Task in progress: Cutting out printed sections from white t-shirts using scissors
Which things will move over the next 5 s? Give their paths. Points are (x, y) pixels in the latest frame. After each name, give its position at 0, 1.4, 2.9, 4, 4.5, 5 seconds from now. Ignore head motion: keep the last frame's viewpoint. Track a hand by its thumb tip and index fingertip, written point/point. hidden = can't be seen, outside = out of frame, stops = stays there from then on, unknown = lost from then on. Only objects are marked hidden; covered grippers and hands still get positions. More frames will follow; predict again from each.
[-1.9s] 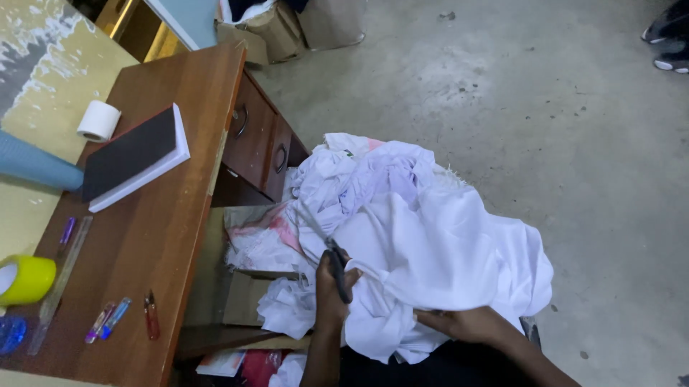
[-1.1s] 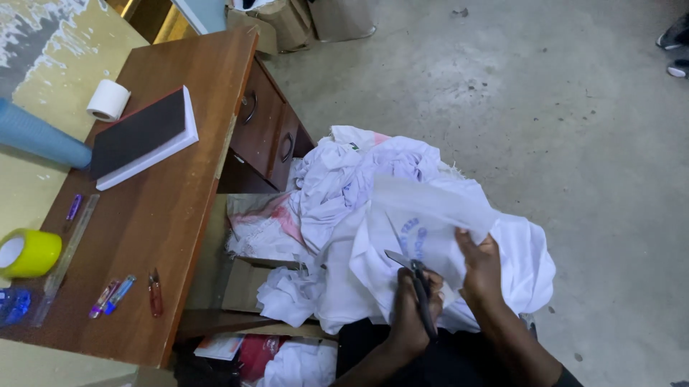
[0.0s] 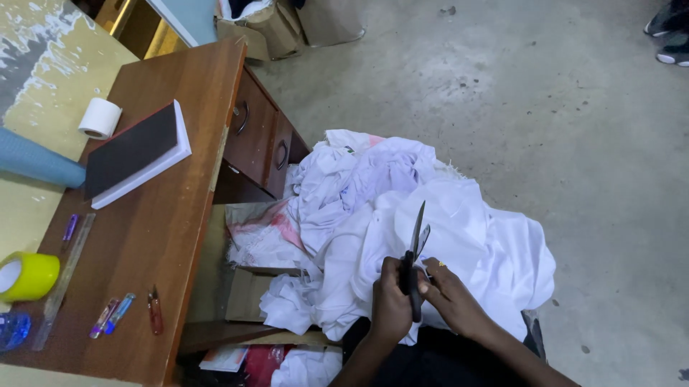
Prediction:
black-handled scissors: (412, 258) (384, 279) (405, 317) (392, 306) (397, 311) (400, 315)
left hand: (424, 287)/(408, 273) (403, 314)/(399, 308) (400, 363)/(390, 351) (354, 327)/(356, 319) (367, 355)/(369, 326) (372, 357)/(371, 332)
right hand: (419, 279)/(423, 286) (438, 264)/(435, 270) (432, 293)/(433, 291) (455, 280)/(442, 257) (458, 292)/(455, 283) (443, 292)/(440, 279)

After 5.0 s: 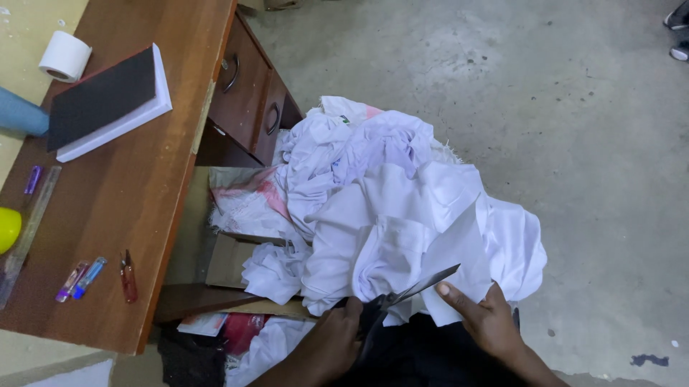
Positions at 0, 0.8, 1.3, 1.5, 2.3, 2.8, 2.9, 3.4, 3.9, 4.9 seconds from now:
black-handled scissors: (392, 300) (390, 293) (380, 306) (372, 298) (385, 294) stops
left hand: (360, 340)/(360, 315) (347, 310)/(348, 305) (340, 332)/(344, 316) (338, 340)/(342, 320) (349, 336)/(355, 315) (356, 332)/(361, 312) (359, 330)/(363, 311) (359, 330)/(361, 314) (363, 329)/(358, 316) (366, 329)/(361, 313)
right hand: (443, 284)/(439, 269) (460, 264)/(446, 256) (471, 269)/(472, 270) (454, 275)/(442, 265) (449, 262)/(446, 245) (453, 289)/(476, 289) (454, 290)/(469, 288) (457, 292)/(458, 284) (449, 296)/(446, 288) (413, 312)/(420, 301)

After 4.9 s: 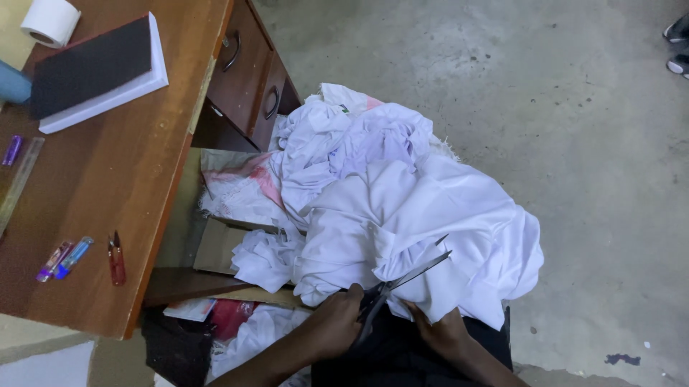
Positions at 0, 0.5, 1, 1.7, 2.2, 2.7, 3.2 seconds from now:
black-handled scissors: (389, 287) (395, 282) (391, 279) (423, 280) (409, 277) (404, 289) (381, 306)
left hand: (363, 322)/(359, 306) (375, 325)/(366, 309) (385, 322)/(379, 307) (416, 321)/(411, 307) (398, 323)/(399, 305) (395, 335)/(399, 310) (367, 350)/(361, 334)
right hand: (409, 307)/(416, 296) (431, 300)/(432, 296) (515, 256)/(511, 249) (488, 293)/(476, 274) (457, 288)/(458, 287) (449, 301)/(454, 300) (437, 248)/(439, 252)

